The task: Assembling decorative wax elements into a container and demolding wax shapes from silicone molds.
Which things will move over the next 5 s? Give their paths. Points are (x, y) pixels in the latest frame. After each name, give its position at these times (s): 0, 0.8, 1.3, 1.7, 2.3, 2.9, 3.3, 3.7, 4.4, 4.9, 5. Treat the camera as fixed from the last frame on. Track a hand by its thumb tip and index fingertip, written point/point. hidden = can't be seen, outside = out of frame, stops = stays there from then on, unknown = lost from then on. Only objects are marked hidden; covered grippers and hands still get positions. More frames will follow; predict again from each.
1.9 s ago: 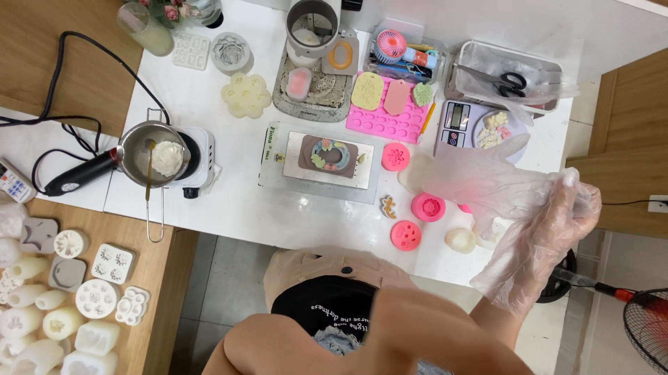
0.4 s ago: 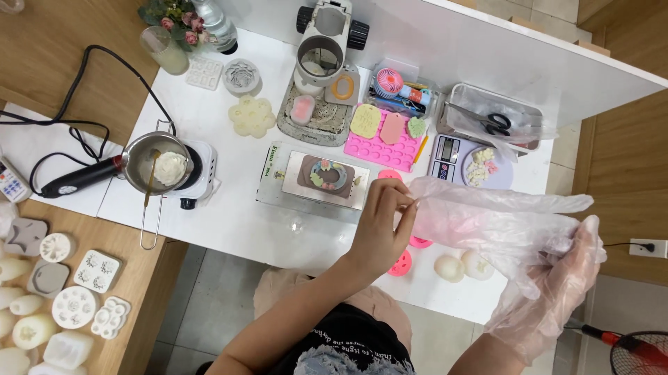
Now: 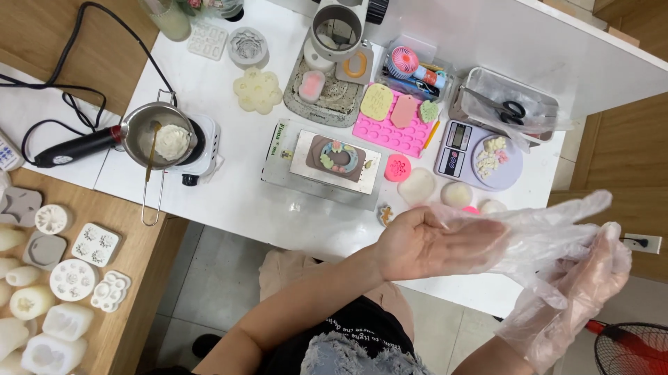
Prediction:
left hand: (446, 221)/(492, 225) (430, 194)/(463, 150) (351, 154)/(358, 129) (229, 132)/(265, 89) (136, 130)/(183, 83) (192, 158)/(223, 130) (203, 156)/(233, 130) (212, 156)/(242, 132) (228, 162)/(256, 143) (233, 164)/(260, 146) (233, 164)/(260, 147)
right hand: (606, 247)/(602, 245) (420, 209)/(452, 192) (345, 211)/(358, 207) (277, 258)/(290, 247) (263, 289)/(262, 274) (371, 181)/(371, 152) (372, 177)/(372, 160) (373, 178)/(380, 171) (375, 180)/(384, 176) stops

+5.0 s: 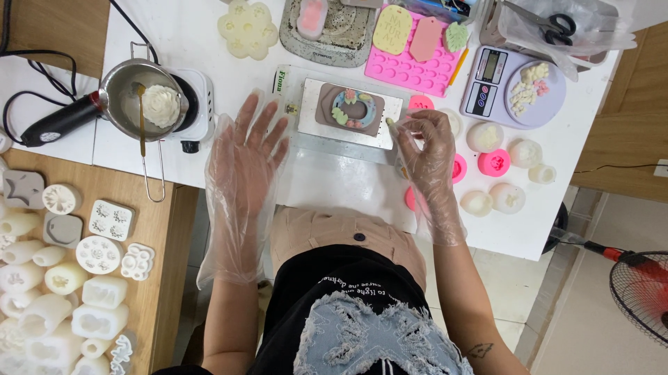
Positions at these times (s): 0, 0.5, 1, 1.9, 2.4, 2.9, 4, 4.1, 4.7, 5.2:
brown wax tablet with floral wreath: (350, 108) (350, 108) (350, 108) (350, 113) (352, 114) (354, 110) (334, 118) (333, 116) stops
small pale green wax leaf: (390, 122) (389, 123) (390, 124) hidden hidden hidden hidden hidden (376, 120) (376, 115)
left hand: (225, 125)/(254, 97) (231, 128)/(259, 101) (279, 132)/(270, 107) (372, 144)/(313, 108) (374, 146)/(315, 104) (372, 147)/(317, 95) (360, 159)/(309, 116) (359, 156)/(307, 114) (356, 143)/(304, 108) (344, 148)/(309, 98)
right hand: (394, 131)/(404, 125) (388, 136)/(402, 118) (390, 131)/(394, 116) (405, 91)/(404, 88) (399, 86)/(396, 83) (402, 94)/(402, 90) (376, 127)/(374, 123) (375, 125)/(372, 121) (380, 106)/(378, 99) (371, 103)/(372, 94)

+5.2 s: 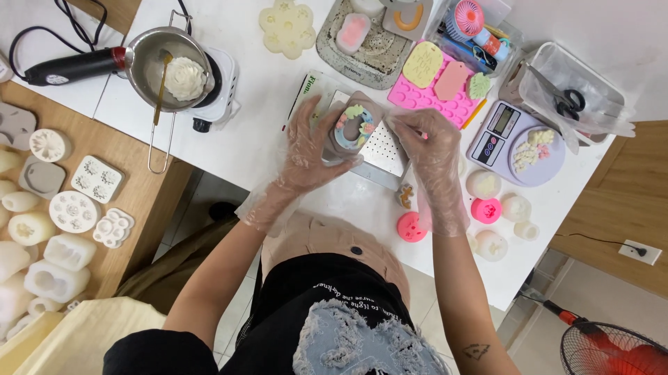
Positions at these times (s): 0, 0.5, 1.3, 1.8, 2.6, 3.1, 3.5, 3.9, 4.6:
small pale green wax leaf: (395, 138) (396, 134) (395, 135) (387, 120) (370, 119) (369, 120) (377, 108) stops
left hand: (357, 162)/(336, 107) (355, 163)/(339, 108) (355, 162)/(339, 110) (354, 164)/(337, 111) (353, 164)/(336, 112) (354, 165)/(338, 113) (353, 165)/(337, 113) (352, 169)/(331, 114) (349, 169)/(332, 134)
right hand: (394, 126)/(397, 118) (395, 147)/(407, 129) (403, 146)/(410, 133) (399, 134)/(404, 124) (385, 129)/(389, 116) (382, 130)/(388, 118) (393, 136)/(399, 121) (421, 144)/(428, 136) (489, 210)/(494, 205)

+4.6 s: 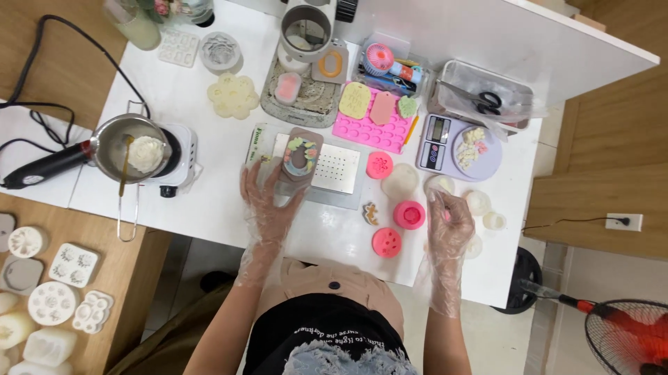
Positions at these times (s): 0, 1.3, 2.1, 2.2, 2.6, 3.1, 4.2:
brown wax tablet with floral wreath: (301, 156) (310, 142) (310, 142) (310, 142) (310, 142) hidden hidden
translucent silicone bear mold: (288, 86) (288, 86) (288, 86) (288, 86) (297, 79) (352, 72) (409, 27)
pink wax bear: (288, 85) (288, 85) (288, 85) (288, 85) (298, 78) (351, 75) (422, 37)
left hand: (305, 193)/(279, 165) (309, 219)/(277, 198) (274, 85)/(250, 65) (298, 82)/(268, 54) (302, 86)/(285, 72) (328, 98)/(324, 35) (402, 52)/(384, 2)
right hand: (432, 198)/(436, 193) (368, 234)/(380, 205) (371, 218)/(397, 188) (389, 209)/(420, 181) (428, 167)/(462, 143) (333, 74)/(349, 28) (445, 62)/(450, 19)

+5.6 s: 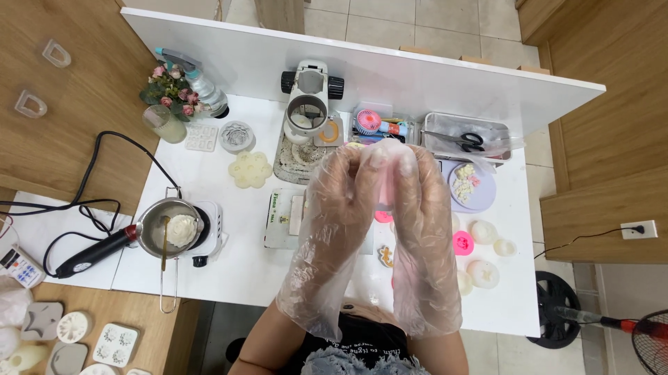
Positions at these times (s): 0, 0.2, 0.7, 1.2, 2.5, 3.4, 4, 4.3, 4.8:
translucent silicone bear mold: (388, 167) (388, 173) (384, 174) (378, 169) (354, 180) (354, 178) (365, 172) (354, 162) (346, 161)
pink wax bear: (387, 179) (388, 180) (383, 179) (378, 172) (354, 181) (353, 174) (368, 170) (360, 165) (368, 164)
left hand: (377, 158)/(375, 162) (376, 157)/(379, 162) (362, 156)/(372, 161) (354, 148)/(370, 157) (345, 163)/(353, 174) (323, 154)/(338, 172) (340, 156)/(356, 165) (345, 149)/(347, 153) (355, 165)/(337, 161)
right hand: (404, 160)/(385, 154) (414, 158)/(385, 155) (423, 158)/(404, 151) (413, 154)/(391, 145) (371, 166)/(359, 177) (379, 164)/(360, 170) (395, 160)/(377, 157) (389, 147)/(386, 138) (363, 166)/(367, 137)

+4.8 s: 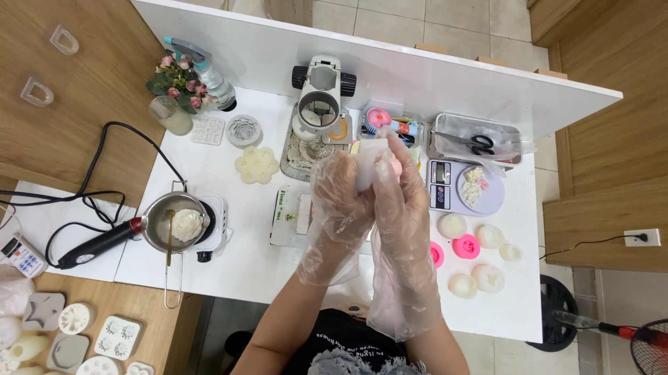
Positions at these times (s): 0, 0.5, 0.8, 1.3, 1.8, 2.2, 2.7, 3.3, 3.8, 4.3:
translucent silicone bear mold: (371, 162) (380, 158) (380, 147) (395, 147) (421, 165) (389, 151) (369, 173) (372, 280) (399, 291) (395, 300)
pink wax bear: (394, 166) (414, 168) (406, 159) (412, 166) (423, 177) (430, 184) (438, 192) (499, 232) (517, 239) (493, 210)
left hand: (378, 166)/(360, 162) (387, 145)/(375, 165) (392, 133)/(366, 157) (405, 154)/(385, 144) (407, 164)/(401, 162) (385, 151)/(383, 148) (374, 161)/(347, 182) (370, 270)/(360, 282) (407, 296)/(384, 303) (403, 297)/(386, 301)
right hand: (385, 167)/(388, 137) (402, 161)/(393, 142) (432, 150)/(407, 168) (428, 153)/(411, 159) (409, 161)/(397, 163) (402, 173)/(391, 179) (462, 192)/(437, 179) (481, 246)/(509, 205) (508, 247)/(524, 215) (532, 203)/(499, 186)

